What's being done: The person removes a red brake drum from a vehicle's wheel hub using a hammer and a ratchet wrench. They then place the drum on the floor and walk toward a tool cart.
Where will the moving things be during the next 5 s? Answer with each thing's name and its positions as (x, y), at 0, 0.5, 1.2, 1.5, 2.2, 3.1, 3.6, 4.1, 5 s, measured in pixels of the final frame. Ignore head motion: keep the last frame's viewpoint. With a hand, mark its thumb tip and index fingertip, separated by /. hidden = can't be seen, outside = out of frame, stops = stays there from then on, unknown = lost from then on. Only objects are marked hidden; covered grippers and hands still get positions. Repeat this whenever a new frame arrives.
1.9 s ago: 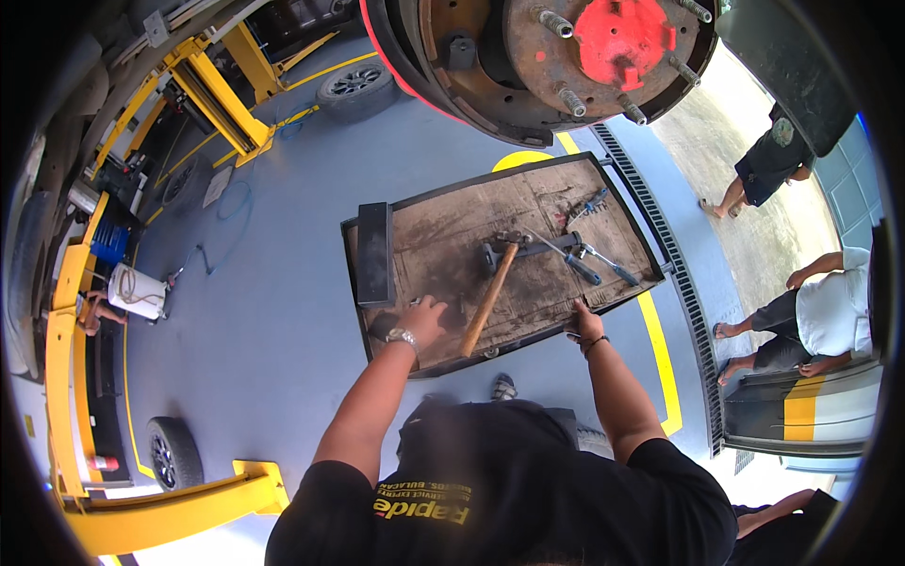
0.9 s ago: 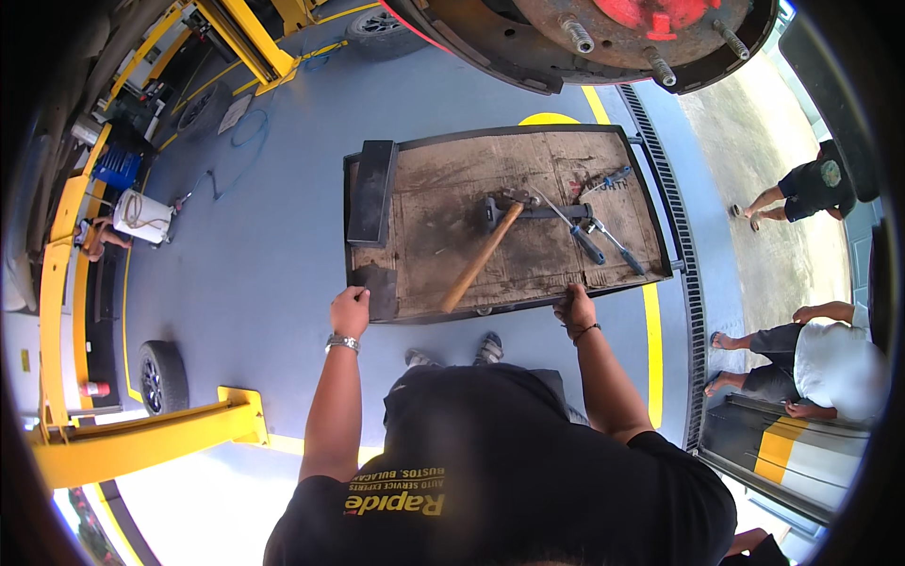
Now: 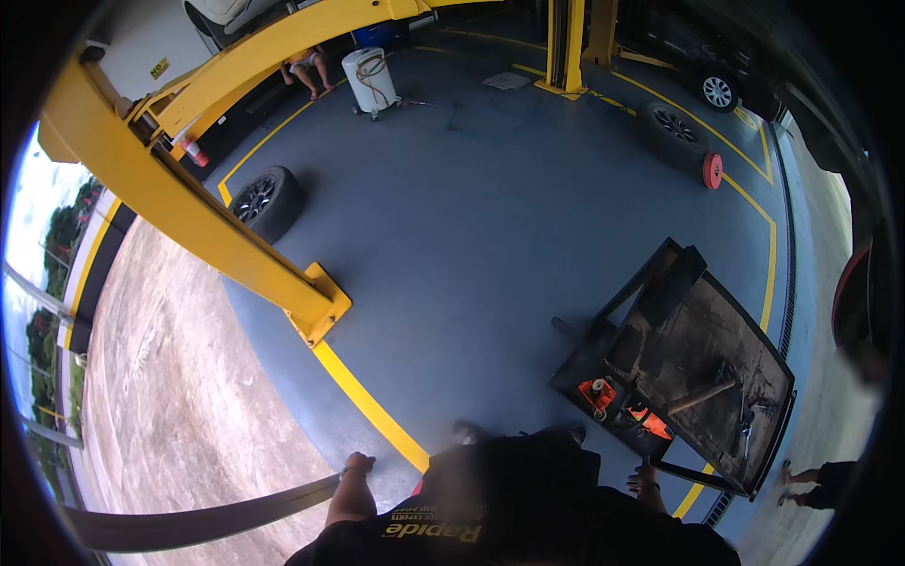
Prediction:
left hand: (375, 460)/(372, 457) (385, 450)/(378, 446) (430, 401)/(428, 408) (453, 331)/(449, 339) (447, 172)/(445, 180) (417, 98)/(417, 101) (427, 85)/(427, 89) (406, 65)/(405, 69) (439, 15)/(438, 15)
right hand: (648, 454)/(633, 469) (542, 370)/(550, 385) (560, 289)/(568, 297) (571, 250)/(582, 260) (503, 93)/(506, 99) (487, 79)/(493, 81) (465, 68)/(471, 73) (440, 45)/(442, 49) (449, 5)/(451, 5)

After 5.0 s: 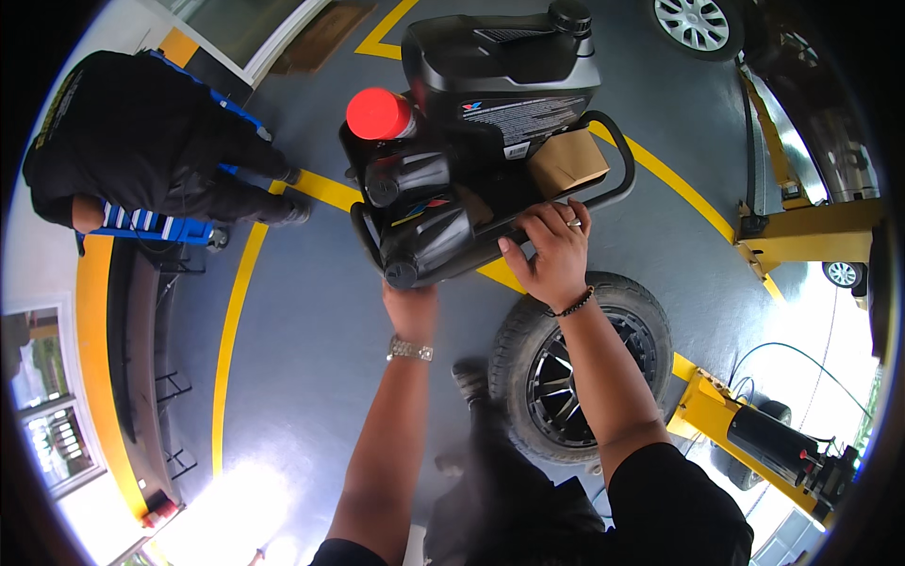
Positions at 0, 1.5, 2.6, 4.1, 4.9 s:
spray can with red cap: (387, 116) (387, 116) (264, 241) (528, 557) outside
beige and dark cloth rag: hidden (454, 412) (297, 287) (375, 457) (347, 477)
black sandpaper sheet: hidden hidden (553, 352) (551, 557) outside
left hand: (423, 267)/(410, 254) (444, 466)/(427, 465) (230, 267)/(221, 253) (401, 453)/(406, 457) (351, 469)/(359, 468)
right hand: (508, 238)/(521, 223) (525, 274)/(524, 266) (564, 391)/(568, 364) (528, 563)/(537, 557) outside

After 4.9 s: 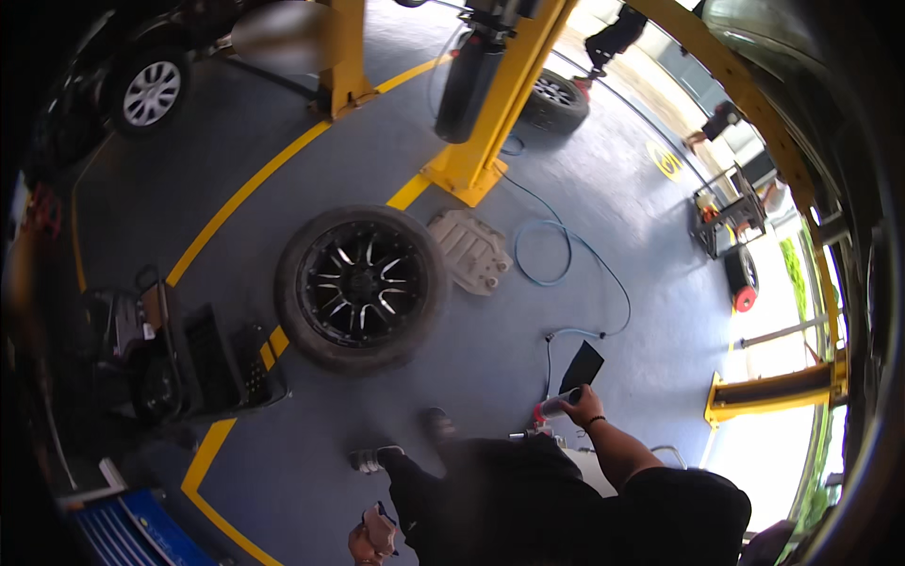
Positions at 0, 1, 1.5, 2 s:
spray can with red cap: (559, 405) (336, 456) (242, 459) (323, 465)
beige and dark cloth rag: (379, 531) (286, 554) outside outside
black sandpaper sheet: (581, 369) (339, 364) (333, 394) (328, 425)
left hand: (368, 524)/(373, 518) (276, 555)/(268, 552) outside outside
right hand: (558, 399)/(577, 386) (363, 397)/(357, 370) (250, 456)/(239, 432) (324, 469)/(341, 444)

